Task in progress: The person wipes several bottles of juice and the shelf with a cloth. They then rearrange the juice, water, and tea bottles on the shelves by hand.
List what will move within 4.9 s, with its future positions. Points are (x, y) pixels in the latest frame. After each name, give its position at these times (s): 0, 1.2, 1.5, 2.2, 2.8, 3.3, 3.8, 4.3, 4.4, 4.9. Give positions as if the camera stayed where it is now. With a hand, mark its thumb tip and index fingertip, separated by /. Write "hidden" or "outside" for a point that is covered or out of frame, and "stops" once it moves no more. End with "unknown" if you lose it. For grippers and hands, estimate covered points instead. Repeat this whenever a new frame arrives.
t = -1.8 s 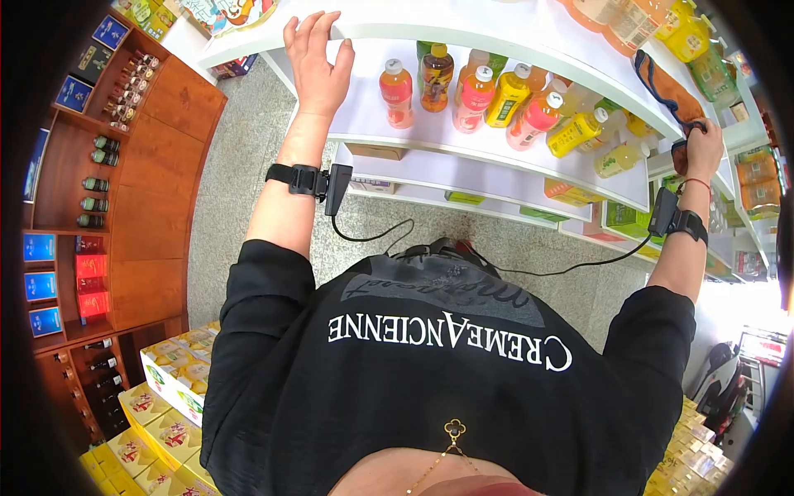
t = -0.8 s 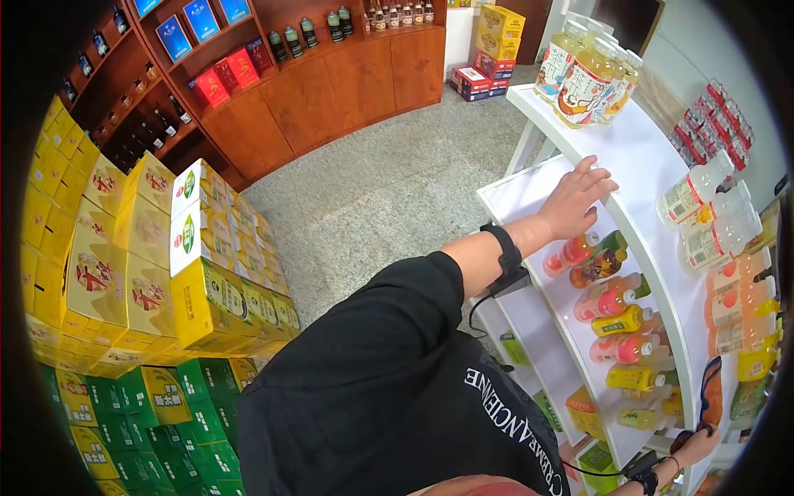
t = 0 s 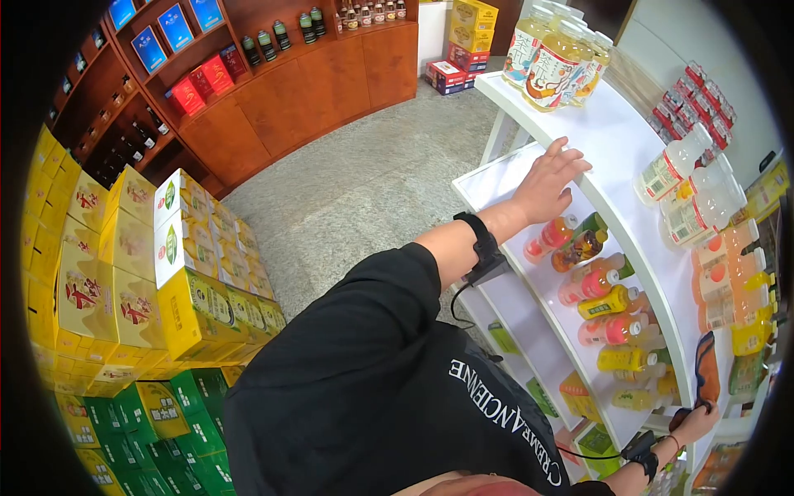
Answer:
orange cloth with dark trim: (706, 373) (706, 373) (704, 367) (683, 306) (669, 290) (493, 330) (368, 283) (175, 304) (160, 308) (178, 318)
left hand: (563, 192)/(587, 170) (564, 191)/(587, 169) (565, 191)/(589, 168) (473, 254)/(475, 225) (326, 384)/(318, 381) (422, 325)/(411, 295) (366, 284)/(342, 248) (167, 304)/(151, 308) (154, 306)/(135, 313) (211, 303)/(197, 307)
right hand: (705, 410)/(709, 403) (704, 411)/(707, 404) (697, 395)/(698, 389) (680, 340)/(680, 331) (669, 329)/(667, 321) (518, 315)/(508, 307) (360, 274)/(347, 257) (422, 252)/(423, 256) (441, 264)/(443, 268) (437, 235)/(437, 239)

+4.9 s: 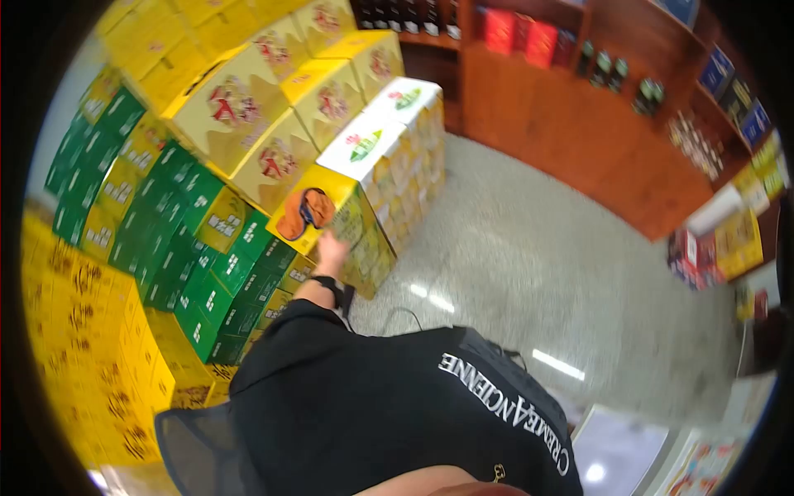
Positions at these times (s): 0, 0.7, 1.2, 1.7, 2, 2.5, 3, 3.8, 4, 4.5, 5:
left hand: (345, 241)/(332, 228) (434, 216)/(424, 207) (563, 173)/(562, 163) (617, 198)/(615, 187) (647, 213)/(644, 204) (661, 215)/(657, 207) (664, 262)/(657, 255) (697, 371)/(688, 371) (698, 400)/(689, 400) (689, 461)/(680, 465) outside
right hand: (540, 400)/(536, 401) (580, 323)/(576, 325) (607, 330)/(602, 331) (630, 363)/(627, 365) (678, 334)/(673, 336) (694, 348)/(690, 350) (719, 317)/(716, 318) (720, 316)/(716, 317) (713, 339)/(710, 340) (706, 337)/(705, 340) (688, 380)/(688, 381)

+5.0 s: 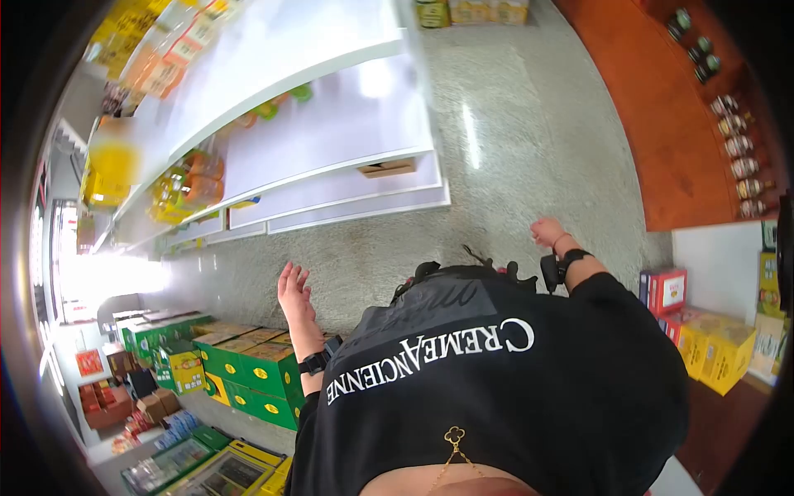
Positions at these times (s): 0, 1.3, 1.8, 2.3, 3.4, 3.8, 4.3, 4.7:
left hand: (292, 271)/(289, 265) (173, 255)/(176, 253) (143, 263)/(147, 259) (124, 249)/(126, 247) (109, 257)/(108, 253) (106, 254)/(105, 251) (103, 266)/(103, 263) (102, 265)/(102, 262)
right hand: (531, 228)/(532, 236) (348, 208)/(347, 211) (270, 230)/(270, 236) (243, 234)/(243, 239) (185, 244)/(187, 247) (182, 247)/(181, 251) (159, 255)/(160, 258) (153, 264)/(154, 267)

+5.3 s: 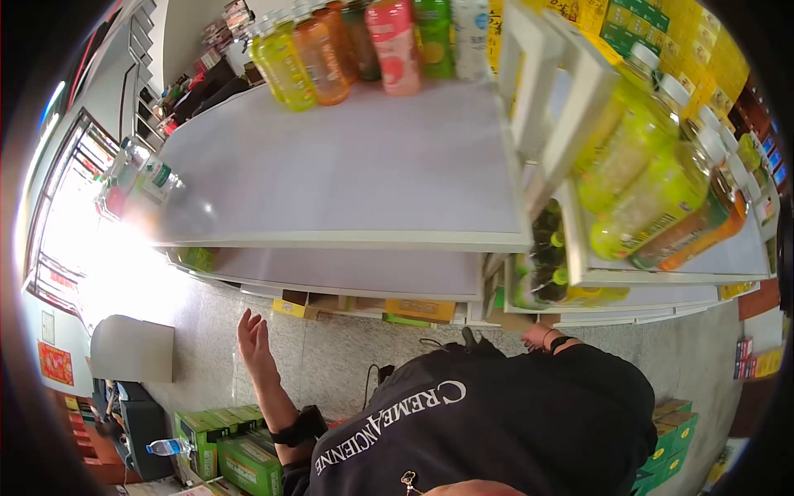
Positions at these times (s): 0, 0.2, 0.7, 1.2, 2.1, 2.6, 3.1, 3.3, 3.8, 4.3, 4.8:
orange juice bottle with white cap: (140, 213) (140, 213) (140, 213) (140, 213) (140, 213) (131, 202) (128, 207) (134, 203) (208, 175) (392, 133) (518, 111)
left hand: (259, 323)/(248, 310) (219, 314)/(210, 300) (163, 286)/(158, 273) (124, 254)/(120, 247) (122, 239)/(119, 234) (125, 250)/(123, 246) (134, 246)/(132, 245) (135, 247)/(133, 245) (145, 249)/(144, 242) (145, 238)/(148, 234) (147, 226)/(151, 222)
right hand: (522, 339)/(523, 344) (490, 342)/(490, 348) (410, 345)/(412, 350) (352, 329)/(356, 326) (177, 269)/(183, 266) (133, 233)/(134, 210) (131, 231)/(136, 211) (140, 229)/(143, 207) (220, 200)/(241, 175) (382, 167)/(440, 158) (496, 142)/(538, 139)

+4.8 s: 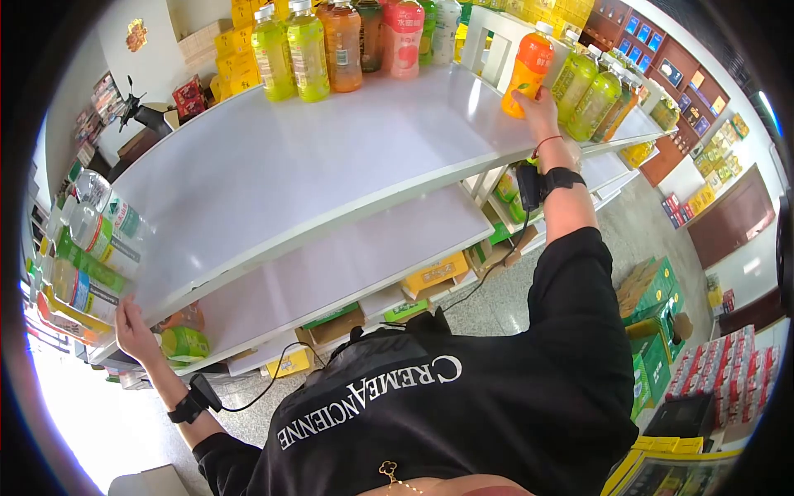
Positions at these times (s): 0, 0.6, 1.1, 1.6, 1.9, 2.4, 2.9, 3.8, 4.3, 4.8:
clear bottle with green and red label: (107, 242) (107, 242) (107, 242) (107, 242) (107, 242) (107, 242) (107, 242) (94, 236) (237, 132) (489, 74)
left hand: (126, 302)/(129, 295) (125, 302)/(125, 296) (127, 301)/(125, 297) (127, 300)/(126, 297) (128, 302)/(126, 298) (129, 302)/(128, 302) (136, 317)/(133, 317) (139, 325)/(132, 324) (137, 323)/(135, 318) (134, 309)/(135, 303)
right hand: (512, 93)/(527, 88) (508, 96)/(528, 88) (505, 95)/(527, 87) (505, 97)/(525, 94) (503, 98)/(521, 94) (505, 96)/(523, 92) (375, 107)/(388, 79) (107, 274)/(119, 235) (232, 185)/(263, 129) (469, 105)/(498, 93)

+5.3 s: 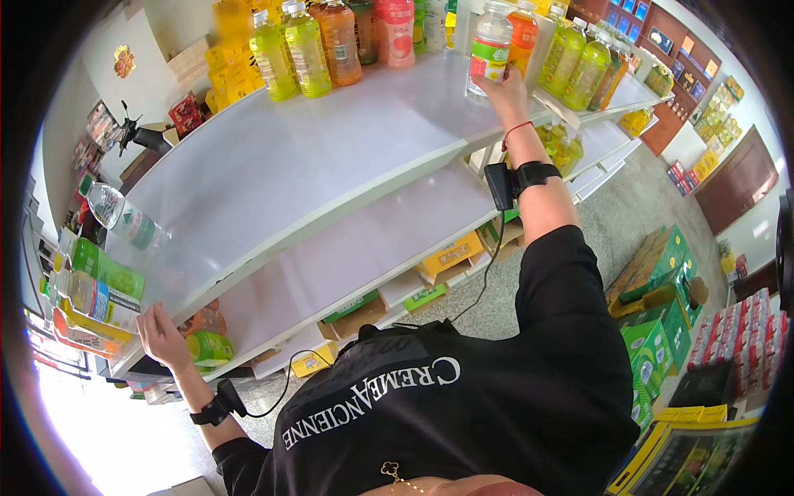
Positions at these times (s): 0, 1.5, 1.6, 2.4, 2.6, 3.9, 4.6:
water bottle with green cap: (125, 217) (125, 217) (125, 217) (125, 217) (125, 217) (331, 89) (466, 55)
left hand: (156, 309)/(157, 304) (157, 311)/(158, 306) (157, 311)/(158, 307) (159, 318)/(156, 319) (161, 322)/(157, 323) (161, 320)/(162, 316) (156, 309)/(158, 305)
right hand: (474, 76)/(496, 69) (475, 81)/(504, 75) (475, 81)/(503, 75) (286, 103)/(294, 72) (168, 214)/(167, 173) (329, 143)/(346, 117) (453, 94)/(474, 80)

